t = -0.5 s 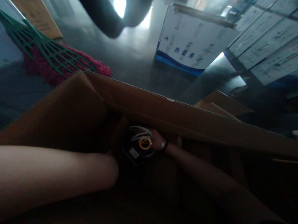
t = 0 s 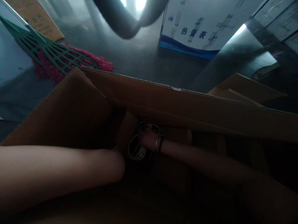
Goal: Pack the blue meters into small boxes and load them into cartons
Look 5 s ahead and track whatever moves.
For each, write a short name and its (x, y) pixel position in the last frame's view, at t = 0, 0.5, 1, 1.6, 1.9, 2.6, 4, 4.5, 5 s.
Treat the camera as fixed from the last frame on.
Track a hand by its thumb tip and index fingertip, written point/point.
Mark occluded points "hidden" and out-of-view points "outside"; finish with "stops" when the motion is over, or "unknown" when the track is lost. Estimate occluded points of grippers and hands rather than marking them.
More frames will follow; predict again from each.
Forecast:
small brown cardboard box: hidden (136, 142) (133, 140) (139, 148) (140, 149) (143, 144) hidden (123, 139) (123, 139)
small brown cardboard box: (179, 162) (179, 162) (179, 162) (179, 162) (179, 162) (176, 154) hidden (178, 167) (163, 157)
right hand: (143, 143)/(141, 145) (153, 134)/(153, 134) (150, 144)/(150, 141) (134, 168)/(136, 145) (140, 144)/(137, 134) (146, 168)/(145, 158) unknown

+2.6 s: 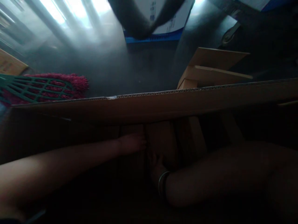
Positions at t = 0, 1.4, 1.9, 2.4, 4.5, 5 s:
small brown cardboard box: (133, 151) hidden (109, 154) stops
small brown cardboard box: (165, 149) hidden (153, 170) (147, 160) (145, 169) (144, 171)

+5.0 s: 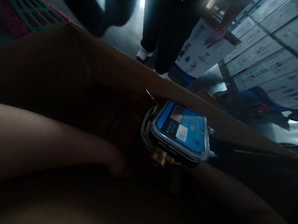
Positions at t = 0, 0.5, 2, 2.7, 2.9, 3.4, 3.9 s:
small brown cardboard box: (134, 149) (131, 147) (141, 139) stops
blue meter with brass fitting and cable: hidden hidden (150, 143) (158, 141) stops
left hand: (128, 176)/(133, 175) (128, 175)/(133, 174) (131, 124)/(130, 118) (136, 131)/(134, 126) (136, 130)/(135, 126) (133, 128)/(133, 124) (134, 129)/(134, 126)

